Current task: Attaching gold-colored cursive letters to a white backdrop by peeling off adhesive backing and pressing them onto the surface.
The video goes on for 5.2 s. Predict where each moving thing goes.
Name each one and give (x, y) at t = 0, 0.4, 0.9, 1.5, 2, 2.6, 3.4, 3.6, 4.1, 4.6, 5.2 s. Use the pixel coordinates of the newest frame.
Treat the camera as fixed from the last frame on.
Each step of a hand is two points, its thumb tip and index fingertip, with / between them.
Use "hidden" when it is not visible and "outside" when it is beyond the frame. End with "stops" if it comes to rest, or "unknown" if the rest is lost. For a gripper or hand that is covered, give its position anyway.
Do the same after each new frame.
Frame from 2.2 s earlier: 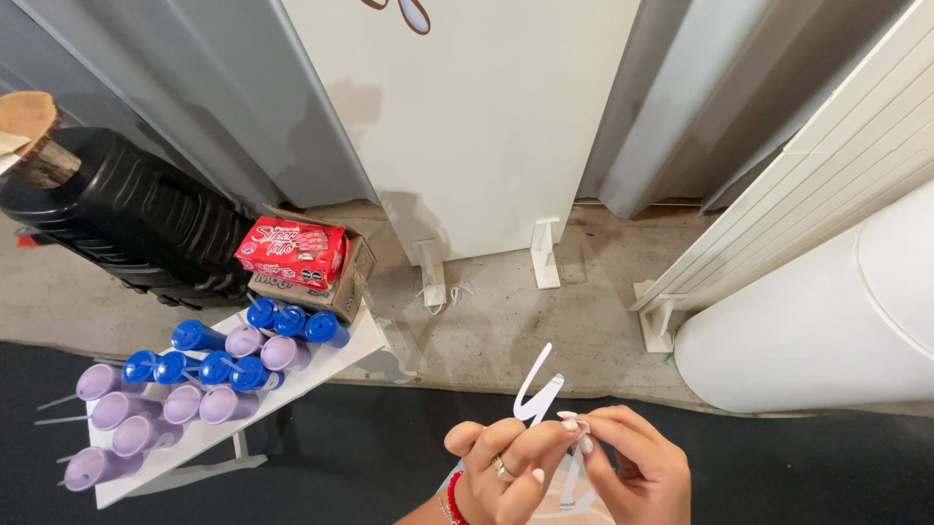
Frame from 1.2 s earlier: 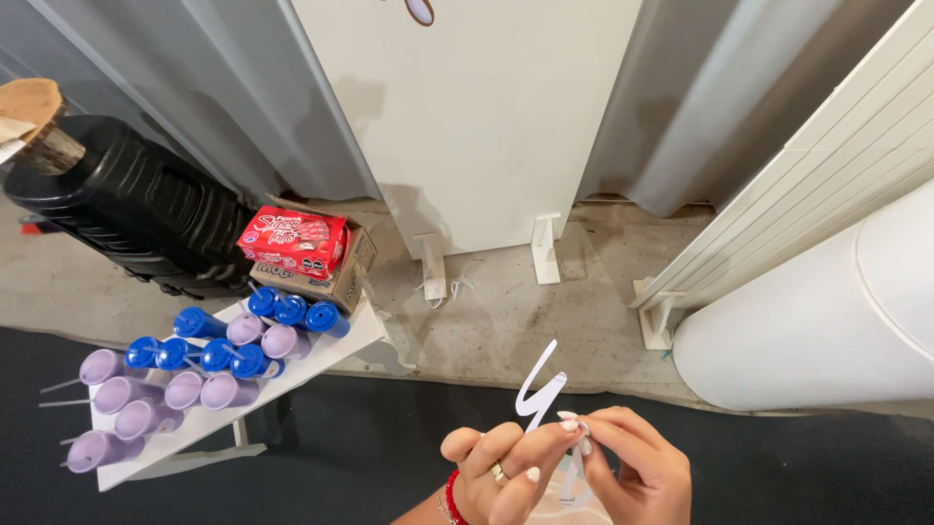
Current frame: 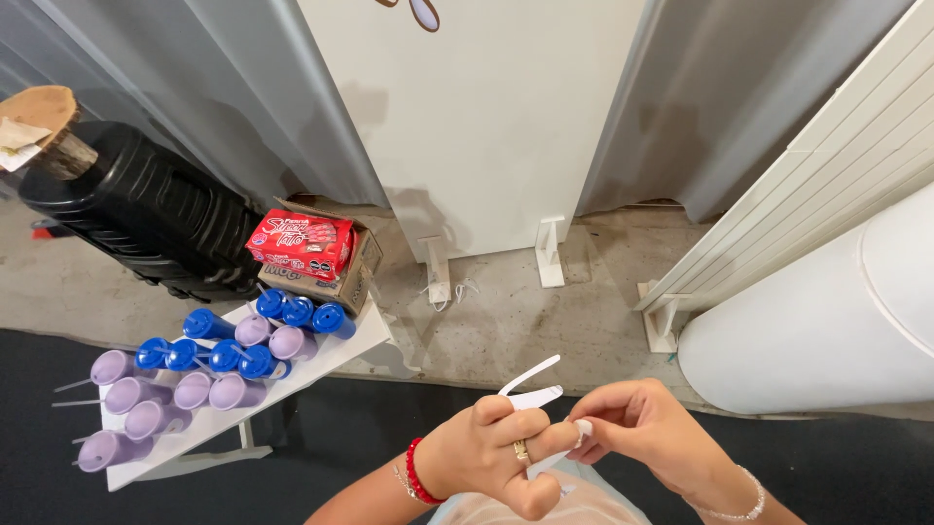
gold cursive letter with white backing: (546, 411) (557, 405) (566, 391) (562, 397) (566, 398) (565, 404) (559, 361) (552, 359) (542, 375) (552, 377) (543, 385)
bunch of white backing paper strips: hidden hidden hidden hidden hidden hidden hidden hidden hidden (468, 363) (443, 354)
left hand: (532, 466)/(535, 490) (518, 416)/(537, 428) (453, 424)/(471, 430) (460, 430)/(473, 446) (442, 431)/(454, 442) (485, 396)/(481, 391) (528, 387)/(526, 402) (532, 395)/(525, 413) (488, 348)/(490, 365) (471, 362)/(471, 346) (489, 355)/(485, 381)
right hand: (578, 421)/(567, 429) (600, 387)/(588, 400) (625, 373)/(613, 375) (625, 384)/(610, 381) (628, 391)/(614, 388) (629, 402)/(615, 398) (549, 397)/(545, 382) (545, 394)/(540, 392) (549, 411)/(545, 414) (555, 412)/(551, 412) (550, 426)/(551, 427)

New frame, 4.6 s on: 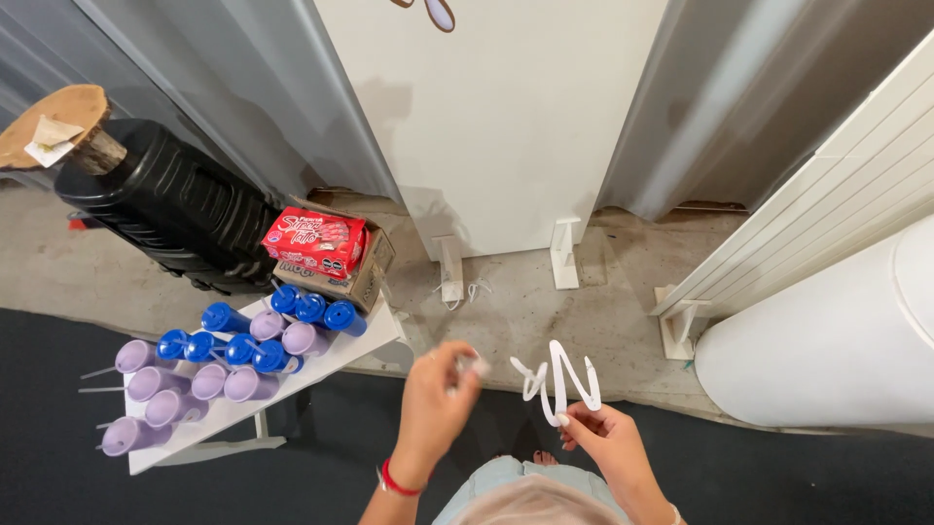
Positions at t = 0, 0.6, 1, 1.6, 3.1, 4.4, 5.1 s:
gold cursive letter with white backing: (558, 382) (548, 390) (541, 390) (538, 371) (543, 412) (535, 404) (518, 394)
bunch of white backing paper strips: (471, 366) (447, 356) (434, 350) hidden (453, 425) hidden (437, 389)
left hand: (475, 366)/(475, 349) (494, 359)/(489, 384) (425, 328)/(428, 333) (522, 405)/(520, 412) (505, 441)/(504, 413) (500, 414)/(520, 414) (464, 367)/(476, 365)
right hand: (560, 419)/(556, 418) (554, 432)/(555, 433) (549, 431)/(547, 429) (540, 412)/(538, 412) (567, 382)/(564, 391) (553, 408)/(541, 405) (558, 400)/(551, 401)

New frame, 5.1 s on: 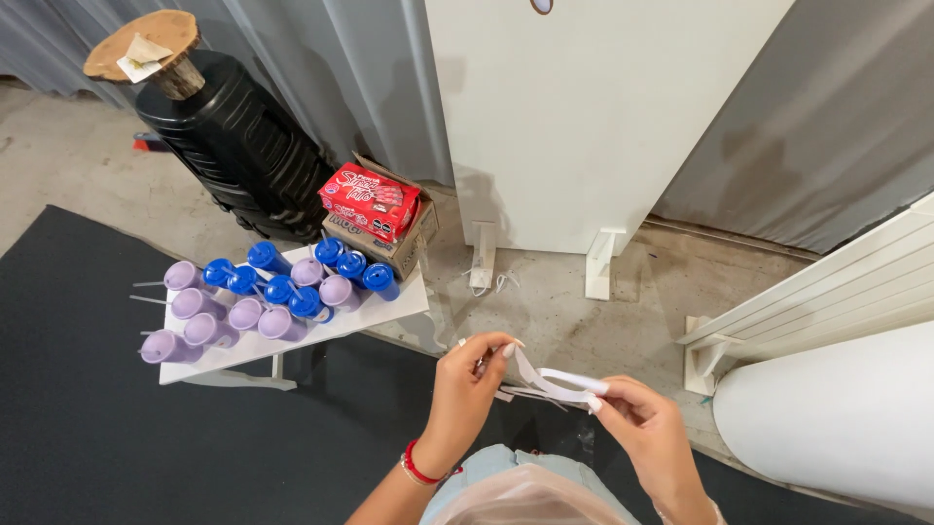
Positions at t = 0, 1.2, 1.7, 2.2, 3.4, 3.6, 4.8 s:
gold cursive letter with white backing: (555, 388) (567, 410) hidden hidden (471, 219) (475, 227) (469, 251)
bunch of white backing paper strips: (480, 365) (358, 269) (351, 198) (374, 175) (364, 150) stops
left hand: (508, 350)/(519, 351) (350, 243)/(357, 243) (349, 200)/(355, 198) (363, 161)/(368, 170) (437, 205)/(447, 203) (442, 203)/(446, 212) (469, 220)/(462, 215)

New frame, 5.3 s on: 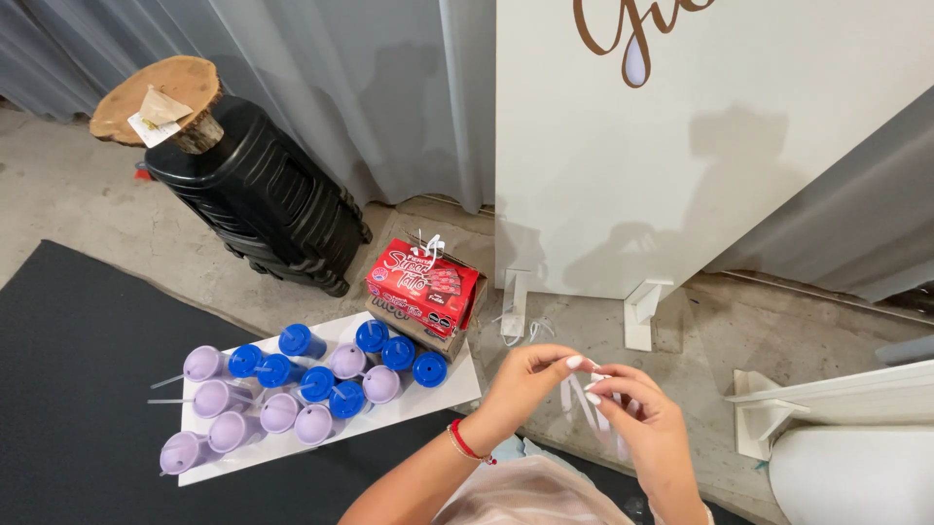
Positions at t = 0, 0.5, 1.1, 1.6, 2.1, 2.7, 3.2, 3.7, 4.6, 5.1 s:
gold cursive letter with white backing: (590, 401) (587, 402) (583, 381) (603, 400) (596, 411) (606, 418) (607, 430) (605, 434) (577, 390) (572, 367)
left hand: (581, 359)/(591, 367) (584, 393)/(583, 383) (577, 391)/(575, 397) (594, 421)/(592, 409) (577, 414)/(579, 412) (595, 453)/(586, 416) (576, 386)/(581, 381) (563, 385)/(569, 390) (425, 266)/(429, 266) (530, 342)/(537, 349)
right hand: (596, 401)/(589, 397) (593, 393)/(590, 387) (621, 388)/(614, 368) (608, 372)/(600, 372) (601, 372)/(595, 373) (603, 369)/(597, 377) (593, 383)/(587, 394) (588, 390)/(581, 400) (590, 359)/(584, 361) (597, 326)/(573, 307)

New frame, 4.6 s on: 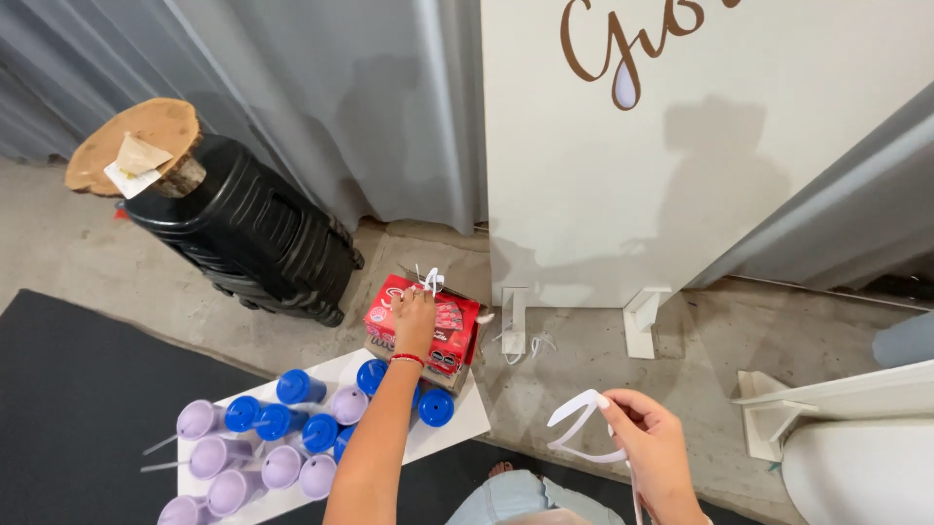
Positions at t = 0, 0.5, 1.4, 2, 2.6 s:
gold cursive letter with white backing: (591, 435) (586, 415) (635, 500) outside outside
left hand: (420, 303)/(425, 302) (538, 385)/(545, 391) (608, 452)/(609, 461) (618, 472)/(628, 472) (651, 510)/(640, 516)
right hand: (602, 400)/(595, 402) (608, 372)/(580, 348) (615, 446)/(586, 387) (657, 486)/(599, 425) (664, 501)/(615, 427)

